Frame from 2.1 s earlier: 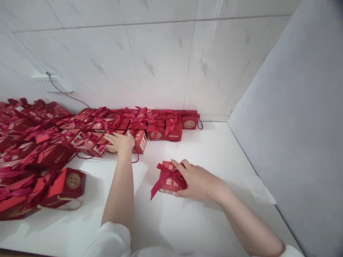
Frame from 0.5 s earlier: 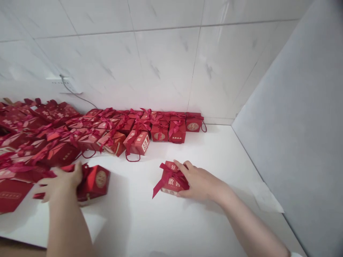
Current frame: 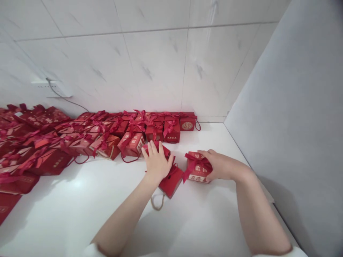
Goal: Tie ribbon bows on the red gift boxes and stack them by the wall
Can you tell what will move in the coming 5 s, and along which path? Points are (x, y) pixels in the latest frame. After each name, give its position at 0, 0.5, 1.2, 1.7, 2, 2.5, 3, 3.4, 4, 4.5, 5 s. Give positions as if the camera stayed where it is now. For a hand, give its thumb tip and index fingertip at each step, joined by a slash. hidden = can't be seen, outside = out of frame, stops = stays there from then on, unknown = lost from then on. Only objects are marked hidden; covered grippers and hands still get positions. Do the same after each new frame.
red gift box with white characters and bow: (198, 167) (196, 178) (187, 183) (187, 183) (187, 183) (182, 186) (187, 215) (195, 210) stops
hexagonal red box with gold emblem: (158, 155) (153, 144) (149, 142) stops
red box with gold rope handle: (171, 180) (168, 154) (175, 143) (171, 143) stops
red box with red cord handle: hidden hidden (66, 203) (66, 203) (66, 203) (118, 186) (181, 167) (191, 168) (194, 135) (187, 131) (188, 130)
red box with cream label: hidden hidden hidden hidden hidden (46, 204) (46, 204) (46, 204) (46, 204) (91, 189) (115, 181)
left hand: (170, 152)/(157, 141) (157, 134)/(145, 128) (159, 140)/(153, 131) (158, 136)/(151, 129) (100, 153)/(78, 151) (133, 180)/(129, 166) (203, 174)/(200, 162) (186, 156)/(185, 161) (181, 220)/(190, 183) unknown
right hand: (207, 178)/(199, 153) (200, 178)/(199, 165) (177, 157)/(177, 156) (174, 156)/(173, 149) (188, 163)/(183, 149) (180, 196)/(177, 170) (187, 238)/(175, 212) (193, 175)/(186, 164) (198, 141)/(196, 131) (191, 135)/(190, 127) (201, 129)/(198, 121)

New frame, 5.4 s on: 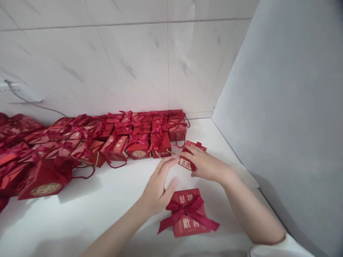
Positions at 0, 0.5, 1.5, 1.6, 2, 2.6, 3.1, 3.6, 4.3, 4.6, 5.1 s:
red box with cream label: (192, 156) (179, 144) (176, 143) (176, 143) (177, 143) stops
hexagonal red box with red cord: hidden (77, 205) (77, 205) (77, 205) (77, 205) (85, 209) (152, 174) (154, 172) (154, 172) (154, 172) (154, 168)
orange-red box with gold rope handle: (92, 153) (92, 153) (92, 153) (92, 153) (92, 153) (92, 153) (91, 154) (97, 153) (157, 138) (174, 112) (167, 120)
left hand: (180, 182)/(182, 164) (186, 238)/(187, 187) (131, 148)/(114, 145) (132, 149)/(113, 145) (142, 152)/(115, 145) (99, 193)/(67, 193) (99, 160)/(80, 153) (106, 158)/(84, 150) (161, 151)/(141, 126) (145, 147)/(142, 137) (156, 179)/(155, 151)
right hand: (193, 171)/(180, 155) (177, 149)/(178, 134) (171, 152)/(182, 134) (171, 153)/(182, 135) (174, 152)/(185, 134) (186, 153)/(190, 140) (161, 181)/(155, 162) (165, 172)/(158, 158) (157, 149)/(174, 115) (175, 121)/(191, 95) (180, 126)/(180, 113)

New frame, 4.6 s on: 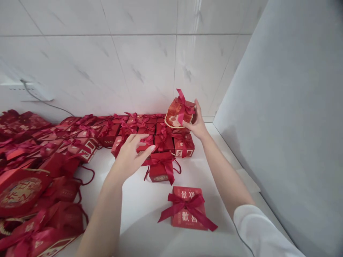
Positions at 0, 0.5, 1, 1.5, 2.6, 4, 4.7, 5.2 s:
hexagonal red box with red cord: (161, 167) (161, 167) (151, 187) (127, 188) (65, 192) stops
orange-red box with gold rope handle: (180, 114) (172, 122) stops
red box with double-happiness label: (85, 146) (85, 146) (85, 146) (85, 146) (85, 146) (146, 131) (148, 121) (150, 122)
left hand: (153, 146)/(150, 136) (162, 178)/(161, 151) (150, 196)/(161, 171) (124, 198)/(129, 172) (79, 205)/(37, 207) (148, 140)/(142, 117) (149, 127)/(138, 106) unknown
right hand: (182, 123)/(197, 99) (185, 128)/(185, 116) (201, 134)/(198, 128) (169, 160)/(165, 156) (170, 159)/(168, 159) (189, 145)/(185, 144) (190, 140)/(187, 136) (175, 129)/(177, 124)

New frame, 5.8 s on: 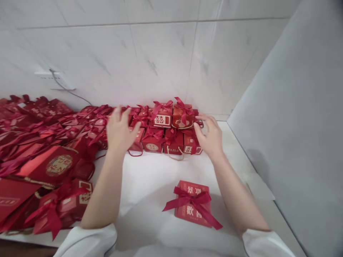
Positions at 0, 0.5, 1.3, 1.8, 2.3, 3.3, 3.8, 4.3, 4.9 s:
dark red box with gold emblem: (54, 164) (45, 165) (143, 112) stops
red box with double-happiness label: (70, 201) (70, 201) (70, 201) (78, 202) (96, 187) (124, 114) stops
hexagonal red box with bow and gold emblem: hidden hidden hidden (28, 153) (28, 153) (28, 153) (27, 152) (90, 110) (165, 127)
left hand: (139, 124)/(129, 110) (69, 144)/(47, 141) (151, 115)/(147, 105) (101, 168)/(73, 164) (99, 181)/(68, 177) (86, 119)/(51, 115) (65, 137)/(8, 146) (105, 126)/(68, 108) (160, 136)/(158, 114)
right hand: (197, 125)/(197, 119) (222, 121)/(217, 124) (215, 125)/(211, 128) (210, 128)/(206, 131) (206, 131)/(204, 133) (207, 131)/(205, 133) (204, 134)/(202, 137) (209, 131)/(205, 134) (211, 131)/(207, 134)

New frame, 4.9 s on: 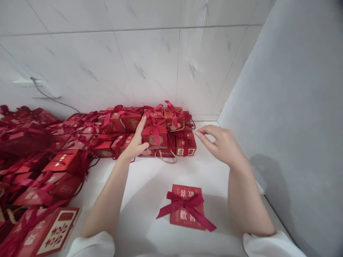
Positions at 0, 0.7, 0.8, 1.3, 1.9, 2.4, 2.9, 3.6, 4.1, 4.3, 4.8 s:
red gift box with white characters and bow: (187, 206) (187, 206) (187, 206) (174, 182) (174, 166) (170, 165) (169, 164) stops
left hand: (151, 141)/(148, 119) (147, 143)/(146, 127) (141, 141)/(140, 124) (141, 143)/(144, 133) (166, 160)/(167, 153) (161, 162)/(157, 165) (161, 156)/(153, 161) (162, 154)/(155, 159) (160, 151)/(155, 157) (162, 153)/(156, 157) (165, 155)/(156, 156)
right hand: (199, 134)/(196, 137) (189, 148)/(185, 146) (184, 177)/(177, 161) (171, 191)/(165, 167) (187, 160)/(185, 161) (166, 180)/(165, 175) (160, 175)/(153, 166) (151, 181)/(154, 177) (153, 181)/(155, 179) (154, 178)/(151, 167) (164, 196)/(156, 175)

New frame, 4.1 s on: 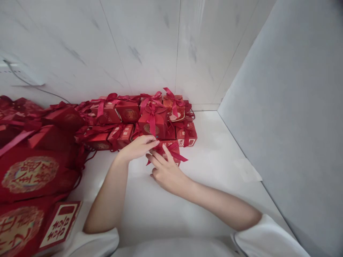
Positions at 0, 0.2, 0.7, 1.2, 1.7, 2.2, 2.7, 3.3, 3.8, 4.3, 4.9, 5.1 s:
red gift box with white characters and bow: (169, 155) (169, 155) (167, 154) (168, 156) (168, 156) (168, 156) (168, 155) (169, 155) (178, 158) (182, 131) (179, 127) (185, 122)
left hand: (160, 142)/(154, 148) (161, 144)/(155, 148) (165, 146)/(155, 148) (170, 152)/(156, 149) (169, 152)/(156, 149) (169, 149)/(157, 150) (169, 151)/(160, 152) (161, 160)/(159, 143) (148, 126)/(151, 122) (173, 139)/(162, 119) (165, 135)/(158, 116) (178, 153)/(161, 114)
right hand: (153, 172)/(154, 170) (154, 169)/(150, 159) (165, 187)/(156, 167) (173, 189)/(160, 171) (184, 176)/(179, 177) (185, 161)/(175, 151) (183, 158)/(177, 142) (175, 165)/(173, 133) (184, 160)/(178, 121) (196, 112)/(183, 112) (194, 116)/(187, 108) unknown

